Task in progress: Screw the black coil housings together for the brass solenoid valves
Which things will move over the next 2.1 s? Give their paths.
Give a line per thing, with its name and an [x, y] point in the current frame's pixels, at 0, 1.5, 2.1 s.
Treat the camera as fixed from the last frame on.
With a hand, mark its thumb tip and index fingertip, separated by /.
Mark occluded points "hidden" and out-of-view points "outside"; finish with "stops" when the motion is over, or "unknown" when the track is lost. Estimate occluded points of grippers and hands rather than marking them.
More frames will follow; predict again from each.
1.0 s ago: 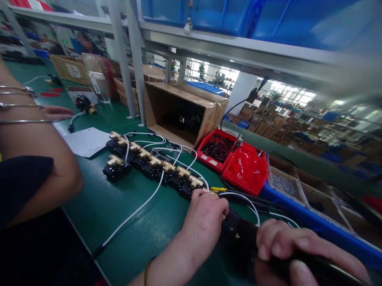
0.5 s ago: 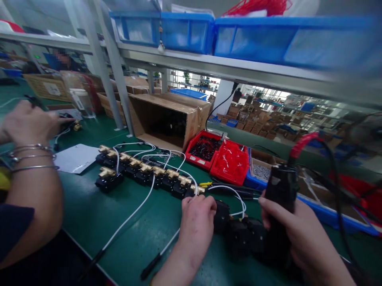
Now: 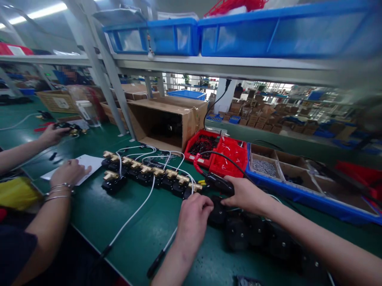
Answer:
black electric screwdriver with red cord end: [223, 186] [215, 189] [215, 188]
left hand: [208, 208]/[213, 208] [209, 207]/[214, 199] [210, 206]/[216, 200]

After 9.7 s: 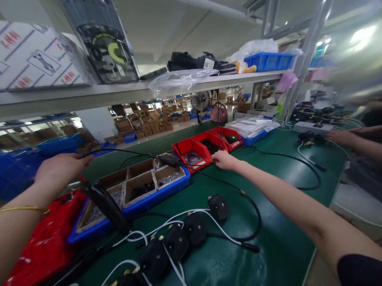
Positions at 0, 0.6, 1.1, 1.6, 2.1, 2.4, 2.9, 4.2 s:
black electric screwdriver with red cord end: [106, 205] [114, 218] stops
bunch of black solenoid valves with white leads: [198, 225] [198, 225] [198, 225] [200, 216] [202, 217] [204, 220] [189, 231] [276, 204]
left hand: [93, 157]/[83, 164] [107, 165]/[95, 170] [158, 186]/[156, 182] [216, 197]/[211, 185] [215, 206]/[212, 194] [215, 217]/[209, 198] [194, 258]/[187, 227] [288, 231]/[266, 202]
right hand: [213, 166]/[213, 161] [226, 164]/[228, 159] [227, 187]/[226, 181] [237, 212]/[234, 205] [223, 191]/[221, 184] [212, 193]/[210, 185] [202, 234]/[193, 214] [260, 203]/[257, 196]

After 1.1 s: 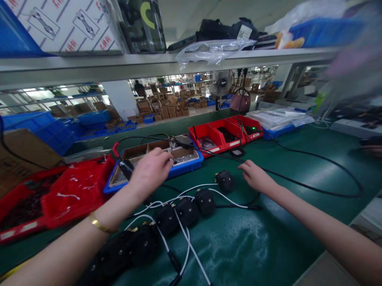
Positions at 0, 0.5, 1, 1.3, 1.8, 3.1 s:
bunch of black solenoid valves with white leads: [206, 200] [208, 196] [210, 196] [212, 199] [197, 205] [289, 201]
left hand: [174, 162]/[172, 158] [226, 182]/[222, 170] [224, 189]/[222, 178] [224, 198]/[220, 181] [200, 227]/[195, 201] [297, 227]/[278, 196]
right hand: [237, 176]/[237, 170] [245, 200]/[243, 193] [233, 178]/[232, 172] [223, 178]/[221, 171] [208, 210]/[202, 192] [271, 196]/[269, 190]

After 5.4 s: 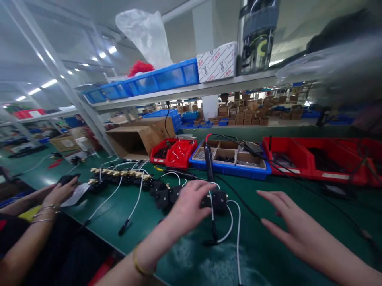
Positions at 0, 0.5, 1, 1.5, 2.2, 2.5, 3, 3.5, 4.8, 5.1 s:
bunch of black solenoid valves with white leads: [191, 200] [185, 197] [184, 196] [187, 196] [237, 223] [294, 243] outside outside hidden hidden
left hand: [210, 211]/[216, 186] [179, 208]/[182, 184] [178, 206]/[180, 183] [182, 203]/[189, 185] [224, 228]/[235, 208] [270, 245]/[282, 221] outside outside [289, 201]/[286, 198] [205, 184]/[211, 182]
right hand: [263, 218]/[256, 192] [204, 208]/[203, 189] [205, 202]/[204, 188] [203, 202]/[203, 189] [255, 234]/[254, 213] [307, 252]/[303, 227] outside outside [342, 237]/[321, 211] [231, 204]/[221, 192]

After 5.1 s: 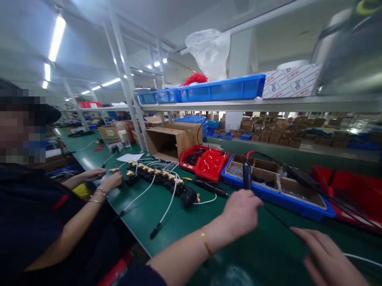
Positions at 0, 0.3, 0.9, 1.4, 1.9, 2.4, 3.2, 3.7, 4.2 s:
black electric screwdriver with yellow cord end: [210, 188] [210, 188] [210, 188] [212, 201] [207, 190] [208, 195] [211, 198] [215, 198] [210, 193]
single black solenoid valve with white lead: [189, 197] [189, 197] [223, 225] [258, 250] outside outside outside outside hidden
left hand: [252, 209]/[259, 207] [156, 201]/[163, 196] [167, 215]/[167, 202] [218, 211]/[223, 204] [220, 197]/[222, 193] [222, 205]/[225, 201] [202, 208]/[207, 194] [204, 189]/[206, 188] [213, 185]/[213, 183]
right hand: [286, 244]/[272, 224] [195, 205]/[198, 191] [228, 238]/[219, 213] [273, 274]/[250, 234] outside/[327, 274] outside [232, 222]/[234, 216] [225, 195]/[228, 191] [203, 194]/[205, 188]

